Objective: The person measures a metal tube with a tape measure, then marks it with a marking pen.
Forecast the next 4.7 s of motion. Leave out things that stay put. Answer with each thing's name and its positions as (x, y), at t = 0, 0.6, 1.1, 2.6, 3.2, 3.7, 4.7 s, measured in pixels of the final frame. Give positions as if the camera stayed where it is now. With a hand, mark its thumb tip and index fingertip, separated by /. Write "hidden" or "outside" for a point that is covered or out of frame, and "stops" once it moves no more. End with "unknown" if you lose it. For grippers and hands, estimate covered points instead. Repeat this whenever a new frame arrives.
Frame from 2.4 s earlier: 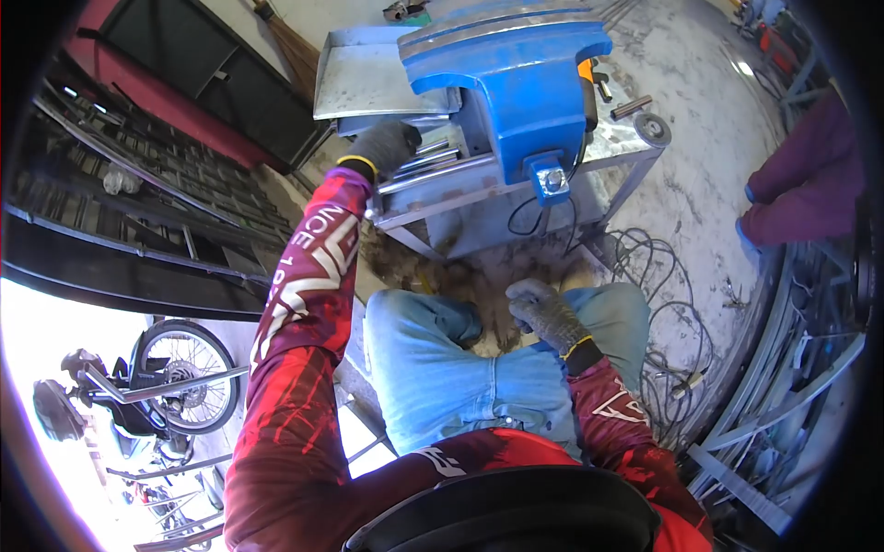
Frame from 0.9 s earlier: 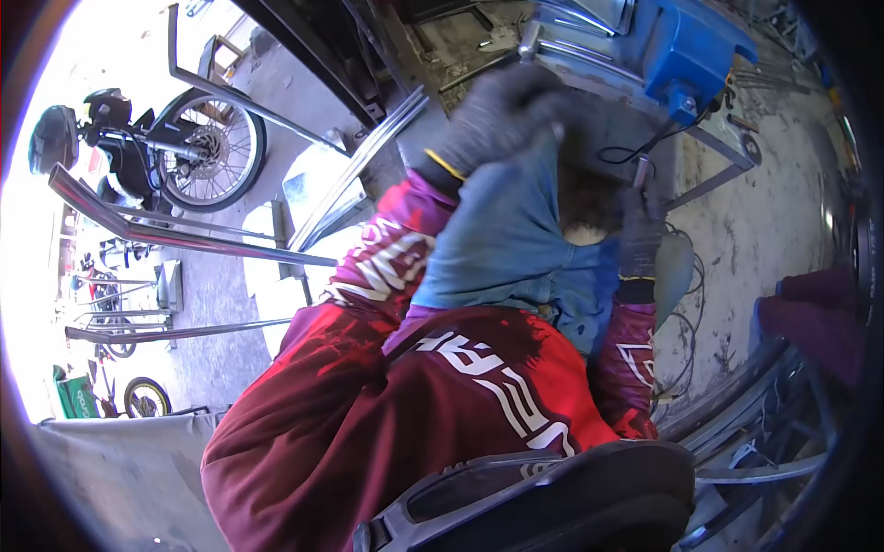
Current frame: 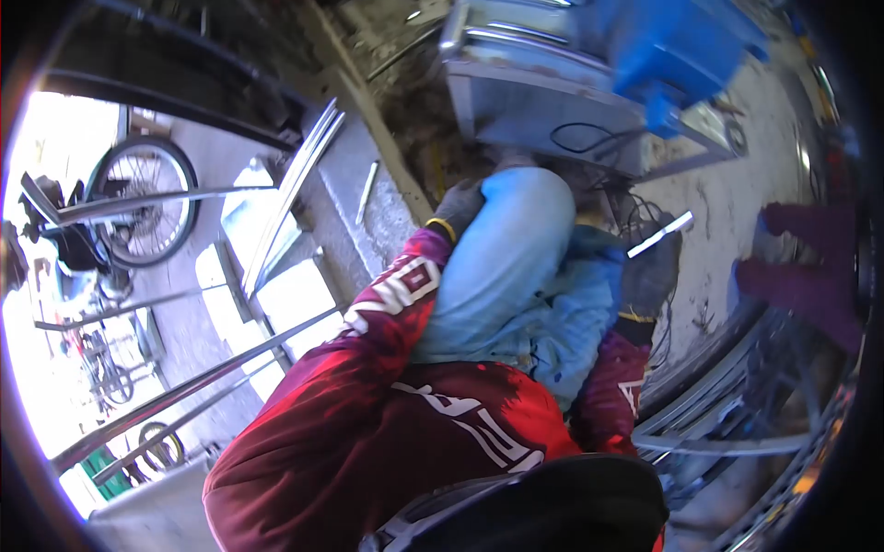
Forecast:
short shiny metal tube: (659, 235) hidden hidden (717, 168) (652, 203) (596, 197) (641, 288)
yellow measuring tape strip: hidden hidden hidden (744, 191) (606, 123) (614, 182) (594, 194)
left hand: (479, 194)/(483, 183) (456, 145)/(447, 143) (441, 128)/(431, 121) (609, 79)/(601, 33) (487, 129)/(503, 109) (592, 137)/(609, 97) (557, 151)/(563, 139)
right hand: (669, 232)/(663, 216) (683, 250)/(692, 238) (671, 225)/(676, 211) (705, 192)/(719, 145) (648, 203)/(644, 174) (586, 235)/(587, 196) (645, 301)/(659, 267)

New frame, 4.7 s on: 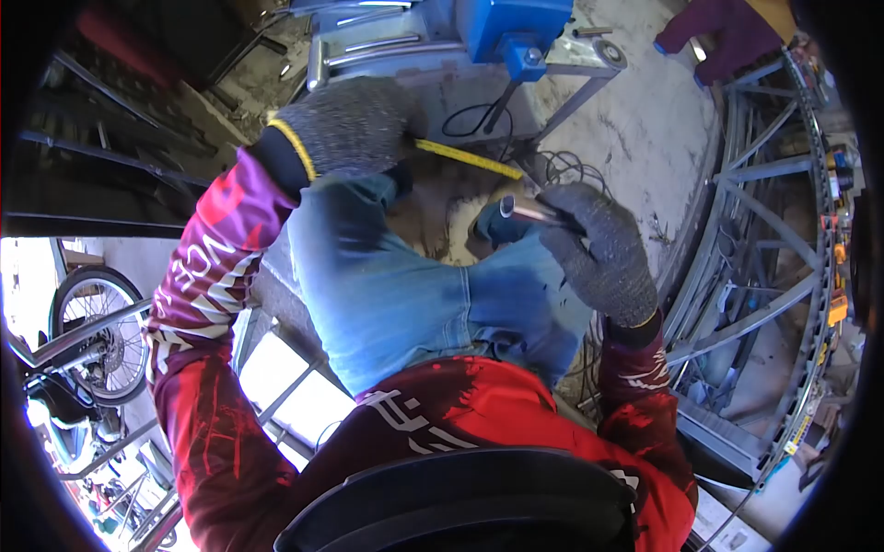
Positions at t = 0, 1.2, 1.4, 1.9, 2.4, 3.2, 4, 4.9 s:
short shiny metal tube: (541, 214) (472, 169) (486, 162) (477, 186) (461, 167) (457, 160) (427, 127) (447, 131)
yellow measuring tape strip: (463, 156) (487, 81) (500, 78) (480, 94) (458, 103) (457, 111) (536, 128) (578, 94)
left hand: (411, 134)/(415, 122) (470, 134)/(465, 113) (484, 130)/(488, 118) (474, 142)/(478, 134) (456, 132)/(458, 127) (444, 131)/(447, 124) (396, 100)/(408, 91) (419, 118)/(426, 98)
right hand: (552, 224)/(548, 187) (474, 171)/(462, 151) (489, 155)/(474, 133) (478, 173)/(464, 165) (467, 182)/(466, 183) (471, 196)/(469, 199) (501, 166)/(480, 148) (479, 173)/(489, 164)

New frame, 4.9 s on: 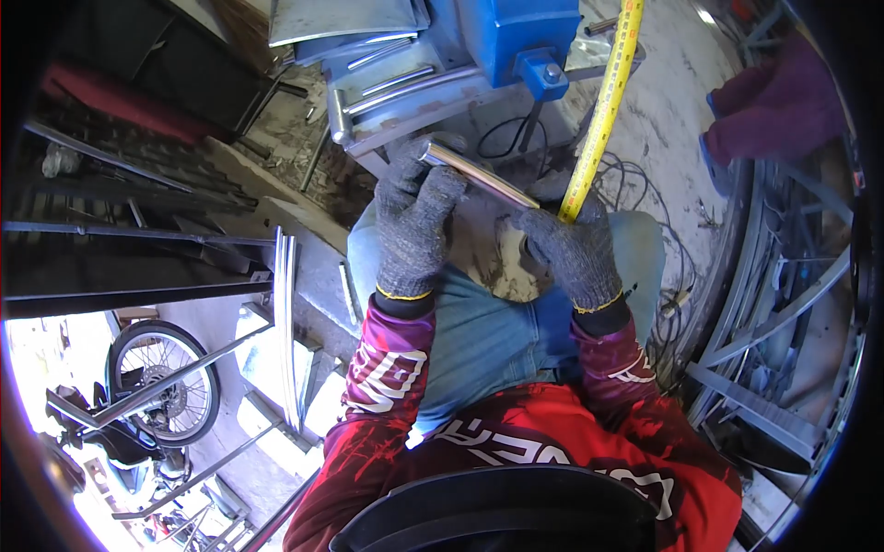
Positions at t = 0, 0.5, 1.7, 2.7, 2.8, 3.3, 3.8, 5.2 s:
short shiny metal tube: (481, 175) (475, 176) (477, 207) (483, 205) (484, 206) (489, 209) (484, 206) (475, 213)
yellow measuring tape strip: (605, 110) (601, 116) (497, 142) (495, 152) (497, 153) (500, 165) (495, 169) (485, 183)
left hand: (449, 170)/(452, 145) (448, 159)/(434, 139) (472, 180)/(467, 137) (473, 178)/(456, 134) (476, 178)/(458, 135) (481, 181)/(461, 139) (473, 175)/(458, 163) (464, 178)/(446, 179)
right hand: (519, 212)/(528, 199) (518, 224)/(525, 208) (502, 202)/(504, 189) (496, 179)/(502, 166) (498, 179)/(505, 168) (503, 190)/(507, 182) (496, 198)/(500, 184) (489, 214)/(494, 203)

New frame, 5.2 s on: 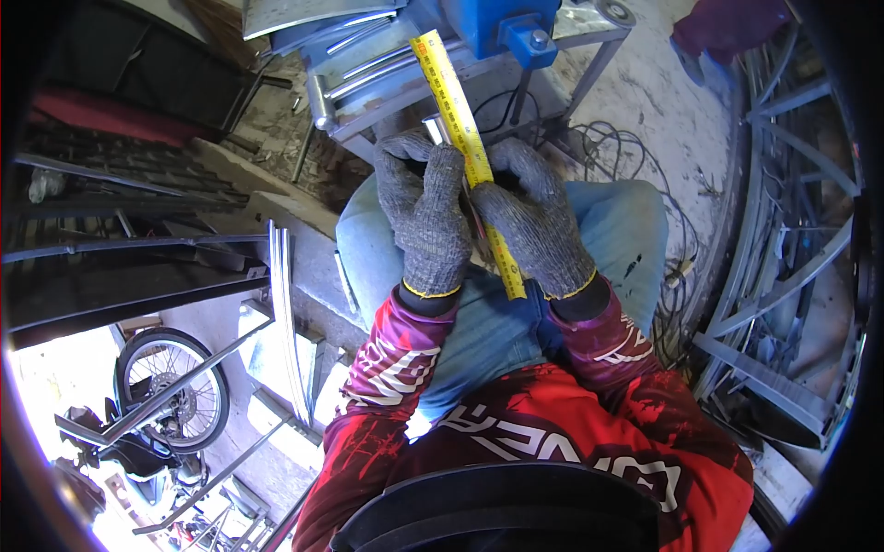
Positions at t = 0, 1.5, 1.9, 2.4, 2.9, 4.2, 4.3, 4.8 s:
short shiny metal tube: (464, 190) (437, 183) (451, 189) (465, 195) (459, 200) (498, 185) stops
yellow measuring tape strip: (472, 159) (464, 188) (466, 178) (465, 146) (445, 143) (502, 145) (505, 142) (509, 155)
left hand: (450, 155)/(430, 157) (416, 148)/(400, 155) (425, 151)/(413, 156) (441, 163)/(429, 156) (432, 157)/(424, 162) (493, 147)/(487, 138) (487, 145)/(483, 136) (468, 127)/(473, 118)
right hand: (480, 191)/(483, 179) (475, 220)/(472, 198) (479, 209)/(480, 196) (469, 169)/(478, 155) (456, 168)/(467, 148) (502, 197)/(491, 177) (508, 191)/(499, 175) (507, 201)/(502, 193)

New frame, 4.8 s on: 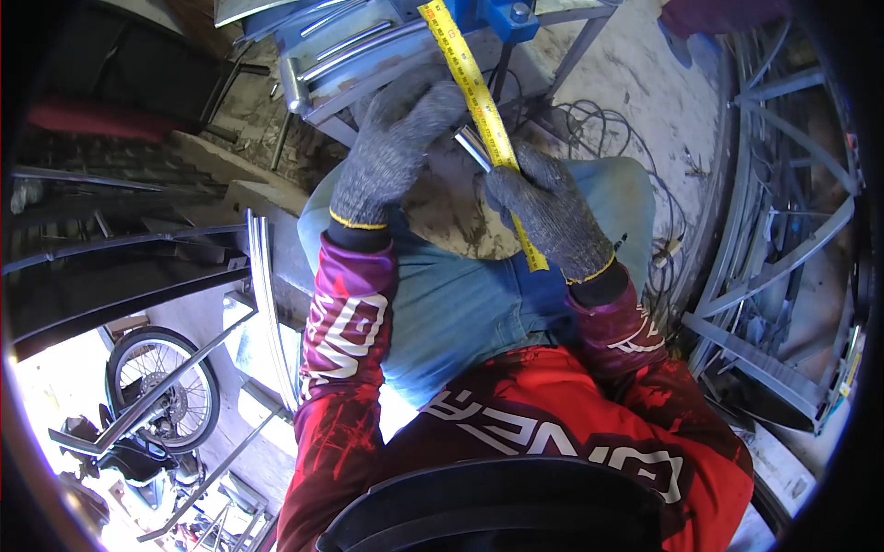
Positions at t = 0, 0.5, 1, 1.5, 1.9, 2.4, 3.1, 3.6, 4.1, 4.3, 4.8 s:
short shiny metal tube: (482, 161) (472, 171) (476, 176) (476, 174) (476, 174) (479, 178) (482, 185) (502, 196) (507, 204) stops
yellow measuring tape strip: (490, 130) (467, 135) (479, 146) (479, 144) (479, 145) (482, 145) (486, 154) (503, 151) (502, 147) stops
left hand: (446, 100)/(452, 92) (453, 113)/(459, 115) (460, 122)/(466, 123) (460, 120)/(465, 124) (460, 120)/(466, 121) (462, 112)/(466, 118) (448, 121)/(458, 119) (478, 158)/(483, 136) stops
right hand: (489, 177)/(484, 169) (479, 187)/(460, 163) (483, 188)/(464, 166) (482, 182)/(468, 181) (483, 188)/(469, 173) (484, 181)/(468, 165) (492, 182)/(483, 193) (507, 182)/(486, 184) (508, 189)/(492, 198) (503, 193)/(490, 195) (505, 215)/(492, 195)

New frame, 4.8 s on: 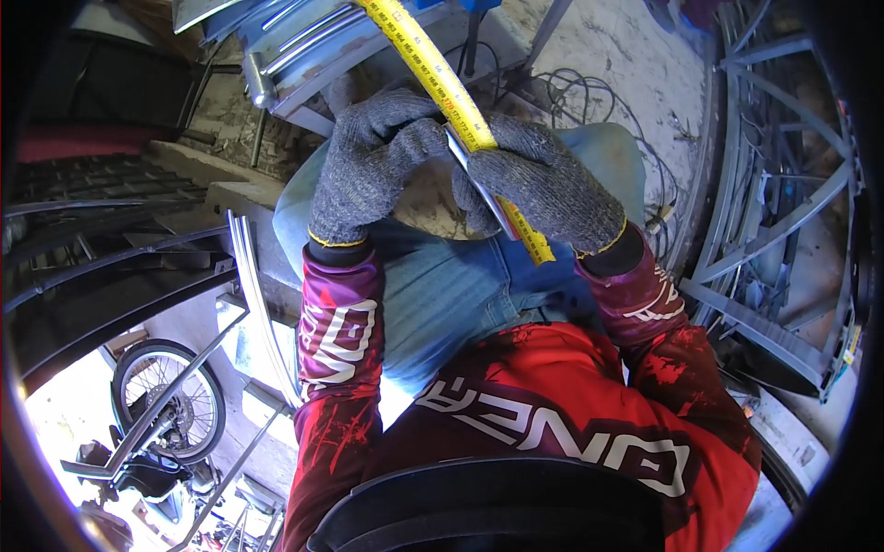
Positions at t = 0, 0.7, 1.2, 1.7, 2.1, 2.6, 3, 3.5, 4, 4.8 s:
short shiny metal tube: (478, 181) (475, 182) (476, 181) (476, 181) (476, 182) (478, 177) (476, 181) (476, 185) (475, 185) (528, 112)
yellow measuring tape strip: (466, 117) (463, 120) (464, 119) (462, 119) (465, 119) (471, 117) (463, 118) (462, 123) (460, 122) (525, 65)
left hand: (440, 134)/(446, 113) (437, 139)/(444, 117) (439, 139)/(442, 121) (441, 148)/(443, 125) (443, 145)/(444, 122) (415, 128)/(424, 103) (433, 140)/(439, 118) (434, 144)/(442, 124) (437, 144)/(442, 124) (270, 179)/(275, 169)
right hand: (478, 191)/(464, 172) (476, 179)/(476, 179) (473, 185)/(465, 180) (471, 168)/(476, 187) (470, 165)/(465, 179) (476, 164)/(466, 179) (472, 166)/(455, 169) (469, 170)/(461, 182) (468, 171)/(463, 182) (522, 85)/(502, 88)

